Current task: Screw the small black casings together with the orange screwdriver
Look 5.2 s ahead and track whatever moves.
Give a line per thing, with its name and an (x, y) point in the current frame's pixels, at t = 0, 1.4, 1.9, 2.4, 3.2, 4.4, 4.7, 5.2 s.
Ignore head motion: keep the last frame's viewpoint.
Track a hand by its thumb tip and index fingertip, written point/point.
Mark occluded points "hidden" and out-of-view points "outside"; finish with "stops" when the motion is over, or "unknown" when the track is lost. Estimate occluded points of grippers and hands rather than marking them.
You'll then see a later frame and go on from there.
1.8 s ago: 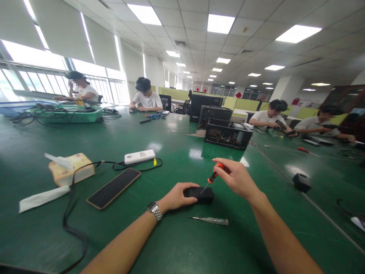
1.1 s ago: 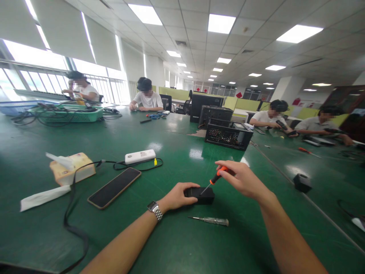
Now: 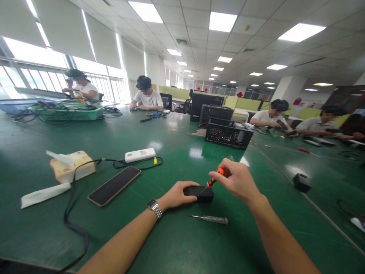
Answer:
orange-handled screwdriver: (213, 180) (213, 179) (215, 182) (212, 179) (214, 181) (211, 190) stops
clear tester screwdriver: (209, 218) (209, 218) (209, 218) (209, 218) (209, 218) (207, 220) (215, 202) (219, 196)
left hand: (196, 200)/(200, 187) (196, 199)/(200, 187) (196, 200)/(200, 186) (196, 200)/(200, 187) (196, 199)/(200, 187) (193, 194)/(193, 186) stops
right hand: (211, 173)/(219, 175) (216, 176)/(212, 169) (213, 174)/(230, 180) (221, 175)/(216, 167) (219, 173)/(220, 179) (213, 227)/(214, 224) (220, 202)/(219, 207) (223, 197)/(221, 204)

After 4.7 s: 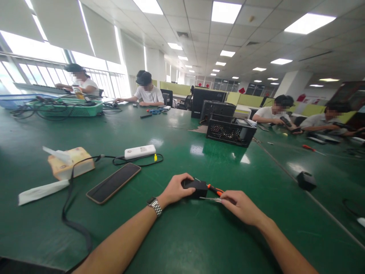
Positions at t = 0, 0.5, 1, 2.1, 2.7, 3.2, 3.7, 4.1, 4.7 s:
clear tester screwdriver: (217, 200) (221, 195) (225, 194) (229, 198) (231, 202) (218, 202) (213, 202) (205, 202) (220, 228)
small black casing: (195, 189) (195, 189) (195, 188) (198, 195) (201, 199) (201, 196) (201, 195) (201, 191) (202, 197)
left hand: (194, 189)/(194, 182) (194, 189)/(194, 182) (194, 190)/(194, 183) (195, 199)/(198, 189) (198, 201)/(200, 192) (198, 199)/(200, 191) (201, 201)/(200, 190) (202, 200)/(202, 190) (198, 203)/(200, 191)
right hand: (222, 200)/(221, 205) (225, 196)/(223, 202) (229, 194)/(227, 199) (234, 197)/(233, 203) (233, 203)/(232, 208) (218, 199)/(222, 208) (214, 194)/(216, 205) (209, 198)/(211, 201) (224, 211)/(230, 218)

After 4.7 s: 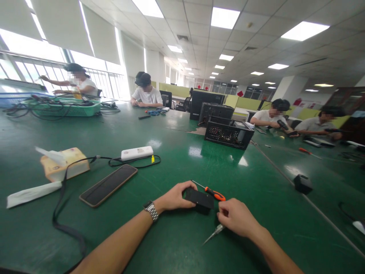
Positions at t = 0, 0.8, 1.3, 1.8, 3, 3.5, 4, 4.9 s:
clear tester screwdriver: (216, 232) (224, 252) (224, 252) (228, 243) (229, 246) (218, 222) (209, 203) (198, 185)
small black casing: (199, 200) (193, 197) (215, 181) (274, 180) (281, 171) stops
small black casing: (303, 184) (303, 184) (303, 184) (303, 184) (299, 179) hidden hidden (194, 205)
left hand: (195, 206)/(197, 194) (192, 207)/(199, 185) (192, 188)/(195, 177) (226, 259)/(228, 254) (222, 259)/(229, 255) unknown
right hand: (221, 214)/(227, 221) (197, 205)/(190, 194) (221, 183)/(216, 172) (274, 178)/(276, 179) (289, 181)/(293, 179) unknown

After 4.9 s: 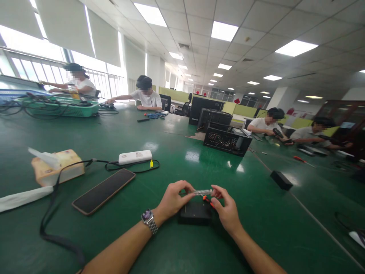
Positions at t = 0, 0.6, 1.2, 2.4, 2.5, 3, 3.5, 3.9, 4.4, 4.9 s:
orange-handled screwdriver: (208, 200) (208, 200) (214, 195) (230, 195) (230, 193) (228, 192) (218, 186) (221, 192) (215, 194) (215, 197)
clear tester screwdriver: (200, 193) (229, 189) hidden (222, 206) stops
left hand: (196, 195)/(194, 195) (194, 228)/(200, 205) (198, 221)/(201, 206) (196, 215)/(200, 201) (195, 214)/(201, 200) (197, 217)/(202, 205) (201, 224)/(201, 208) (201, 223)/(202, 208) (203, 226)/(208, 208) (203, 227)/(208, 207)
right hand: (212, 199)/(211, 191) (244, 186)/(241, 187) (221, 203)/(220, 201) (244, 186)/(240, 189) (244, 186)/(240, 189) (239, 187)/(236, 178) (217, 172)/(219, 177) (218, 185)/(220, 191) (214, 180)/(218, 191) (214, 182)/(218, 194)

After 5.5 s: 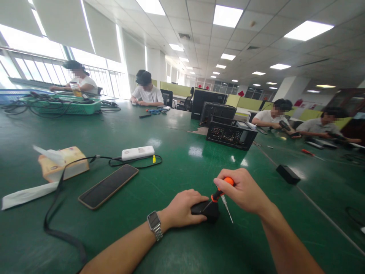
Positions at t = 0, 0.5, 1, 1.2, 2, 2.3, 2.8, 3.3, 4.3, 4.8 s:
orange-handled screwdriver: (217, 195) (211, 196) (211, 195) (211, 193) (228, 182) (227, 181) (226, 182) (232, 172) (231, 186) (231, 186)
clear tester screwdriver: (225, 203) (225, 203) (225, 203) (225, 203) (225, 203) (225, 203) (225, 203) (225, 203) (221, 196) (244, 193)
small black casing: (205, 210) (205, 210) (205, 210) (205, 210) (205, 210) (205, 210) (205, 210) (203, 207) (199, 204) (199, 202)
left hand: (207, 221)/(210, 203) (206, 221)/(210, 204) (206, 221)/(208, 205) (207, 221)/(209, 206) (206, 221)/(211, 201) (206, 221)/(211, 201) (206, 221)/(210, 201) (202, 216)/(207, 200) (200, 209)/(201, 197) (200, 205)/(201, 195)
right hand: (216, 179)/(222, 191) (211, 187)/(213, 186) (209, 185)/(223, 189) (216, 184)/(214, 185) (231, 171)/(234, 177) (229, 170)/(232, 177) (226, 171)/(233, 178) (237, 173)/(237, 174) (220, 198)/(217, 189) (240, 195)/(242, 190)

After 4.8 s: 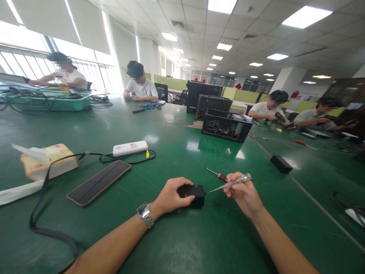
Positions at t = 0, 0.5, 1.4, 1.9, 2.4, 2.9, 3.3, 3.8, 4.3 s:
clear tester screwdriver: (231, 183) (230, 188) (228, 190) (227, 193) (229, 202) (228, 198) (222, 202) (219, 202) (214, 203)
left hand: (193, 198)/(194, 188) (194, 199)/(194, 189) (192, 201)/(193, 190) (192, 205)/(195, 193) stops
right hand: (232, 186)/(234, 181) (230, 193)/(232, 189) (228, 182)/(227, 187) (225, 185)/(227, 192) (226, 198)/(229, 205) (227, 193)/(229, 202) (222, 195)/(226, 207) (218, 194)/(223, 207) (213, 195)/(220, 209)

